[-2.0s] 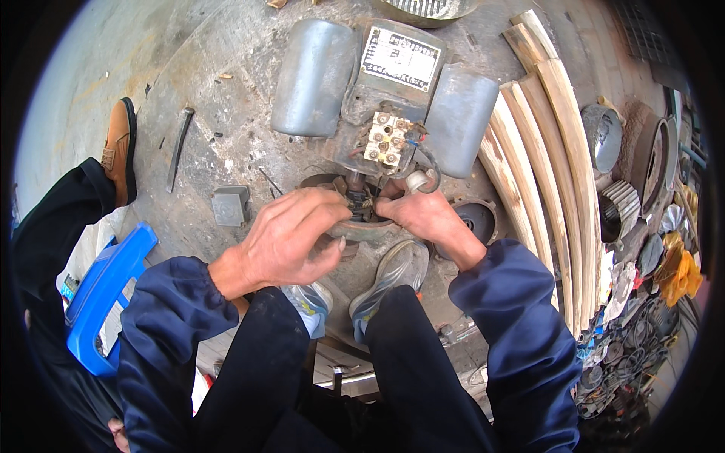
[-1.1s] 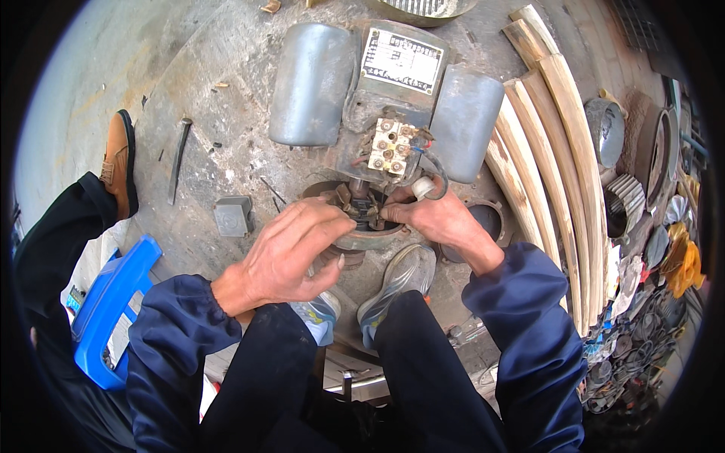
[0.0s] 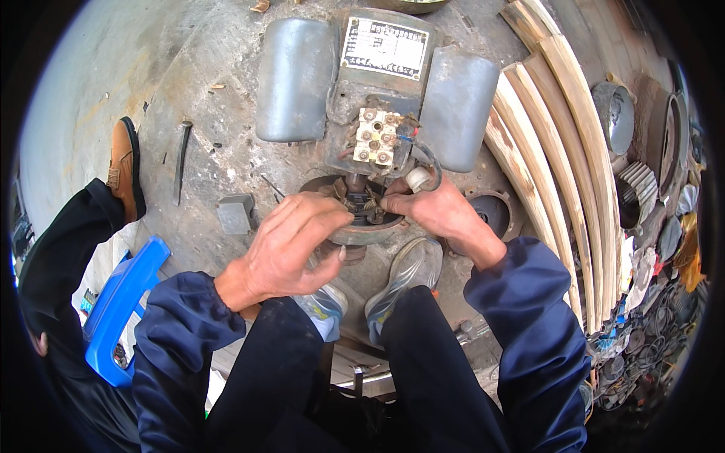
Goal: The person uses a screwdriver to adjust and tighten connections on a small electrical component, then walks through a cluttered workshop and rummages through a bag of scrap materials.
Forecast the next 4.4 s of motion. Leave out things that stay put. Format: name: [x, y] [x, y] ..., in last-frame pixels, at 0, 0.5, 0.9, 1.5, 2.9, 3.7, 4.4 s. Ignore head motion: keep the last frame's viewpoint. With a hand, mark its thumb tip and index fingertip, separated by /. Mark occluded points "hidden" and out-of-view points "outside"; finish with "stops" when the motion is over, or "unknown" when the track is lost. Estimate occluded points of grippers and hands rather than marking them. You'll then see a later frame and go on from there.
orange-handled screwdriver: hidden hidden hidden hidden hidden [497, 356] [486, 135]
left hand: [334, 249]/[346, 216] [335, 248]/[345, 215] [338, 245]/[348, 213] [336, 248]/[345, 215] [335, 249]/[349, 207] [408, 325]/[441, 302] [346, 259]/[357, 224]
right hand: [386, 202]/[389, 198] [386, 204]/[389, 200] [380, 204]/[385, 191] [388, 201]/[396, 175] [422, 305]/[437, 297] [517, 381]/[519, 347] [520, 100]/[521, 94]

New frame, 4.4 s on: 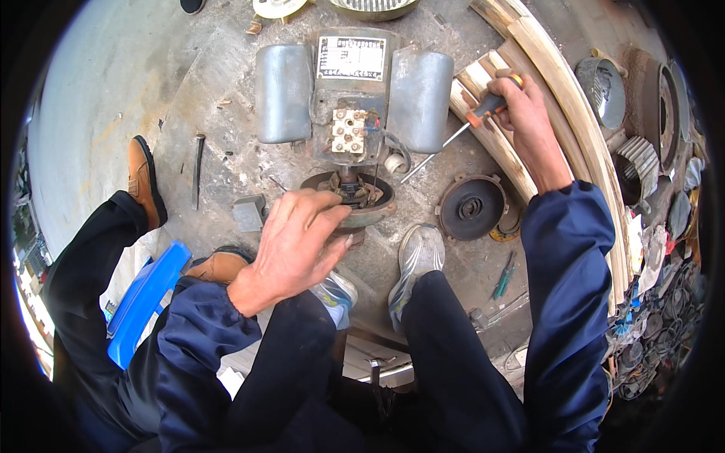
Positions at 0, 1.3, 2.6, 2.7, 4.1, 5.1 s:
orange-handled screwdriver: [468, 122] [471, 69] [468, 66] [469, 67] [468, 62] [464, 59]
round grey motor end cover with switch mechanism: [352, 203] [368, 209] [368, 211] [369, 211] [373, 210] [375, 211]
left hand: [343, 242]/[348, 209] [356, 233]/[370, 179] [351, 228]/[370, 175] [351, 228]/[370, 175] [358, 234]/[368, 183] [359, 233]/[365, 188]
right hand: [495, 85]/[497, 79] [452, 72]/[453, 73] [445, 72]/[451, 82] [445, 72]/[451, 82] [453, 78]/[442, 71] [437, 76]/[448, 84]

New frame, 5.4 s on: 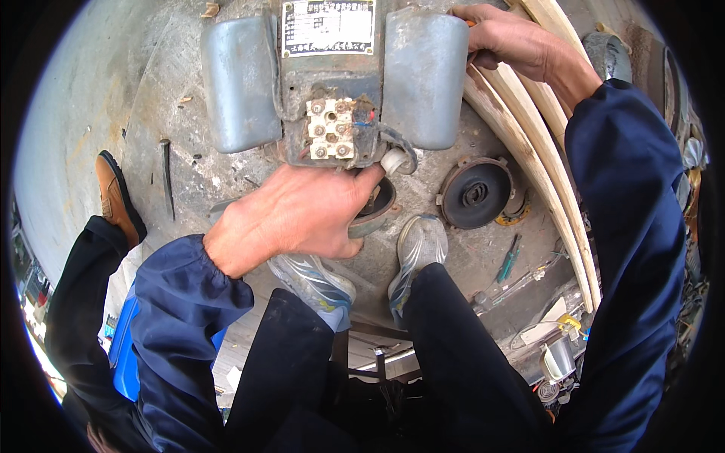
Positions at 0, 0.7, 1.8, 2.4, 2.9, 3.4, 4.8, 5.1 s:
right hand: [437, 44]/[447, 54] [439, 49]/[451, 59] [449, 52]/[447, 54] [456, 63]/[446, 39] [453, 62]/[448, 52] [445, 52]/[445, 53] [447, 67]/[444, 55] [458, 61]/[448, 56]

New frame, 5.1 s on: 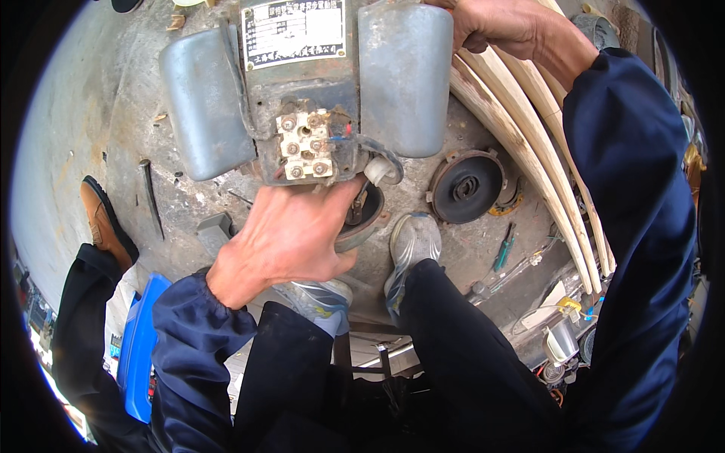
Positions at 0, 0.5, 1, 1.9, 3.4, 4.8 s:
orange-handled screwdriver: hidden hidden hidden [451, 11] [462, 236] [455, 187]
round grey motor end cover with switch mechanism: [358, 222] [357, 223] [359, 222] [356, 220] [324, 182] [333, 193]
left hand: [345, 242]/[351, 186] [342, 242]/[355, 176] [343, 242]/[359, 175] [347, 241]/[353, 185] [248, 198]/[266, 183] [275, 184]/[294, 174]
right hand: [440, 53]/[430, 48] [438, 55]/[431, 49] [434, 48]/[429, 51] [413, 38]/[426, 43] [476, 249]/[464, 252] [392, 171]/[355, 172]

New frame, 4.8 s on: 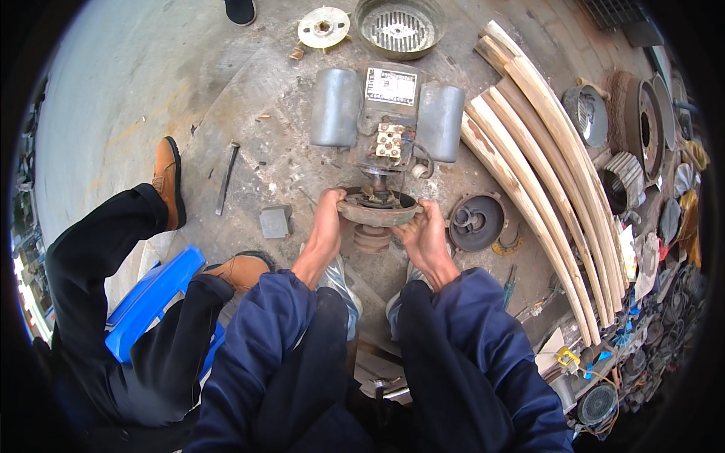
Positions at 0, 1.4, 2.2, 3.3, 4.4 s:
round grey motor end cover with switch mechanism: [378, 208] [382, 212] [378, 208] [356, 200] [359, 202]
left hand: [339, 191]/[352, 190] [366, 176]/[367, 179] [344, 166]/[347, 170] [351, 172]/[355, 167] [359, 183]/[359, 179]
right hand: [424, 199]/[397, 197] [416, 197]/[396, 197] [428, 213]/[428, 209] [361, 183]/[368, 183] [365, 184]/[373, 187]

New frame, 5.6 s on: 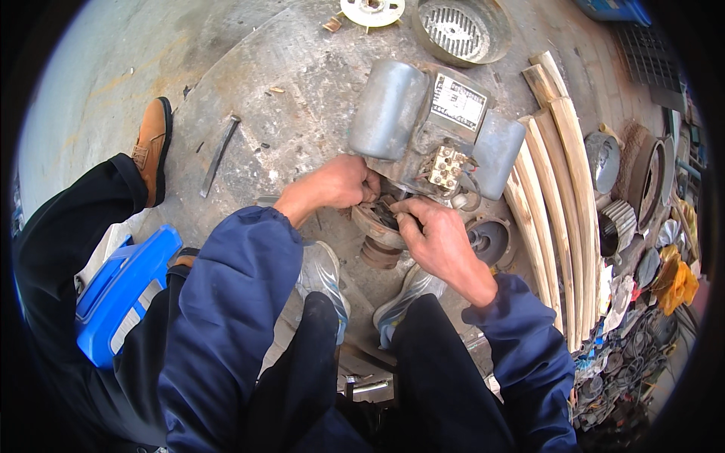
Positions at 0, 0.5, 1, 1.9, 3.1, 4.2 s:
round grey motor end cover with switch mechanism: [383, 222] [383, 221] [371, 213] [373, 215] [384, 222] [383, 222]
right hand: [407, 217]/[400, 206] [406, 217]/[400, 207] [384, 205]/[385, 196] [386, 200]/[392, 195] [412, 226]/[411, 217] [409, 224]/[404, 213]

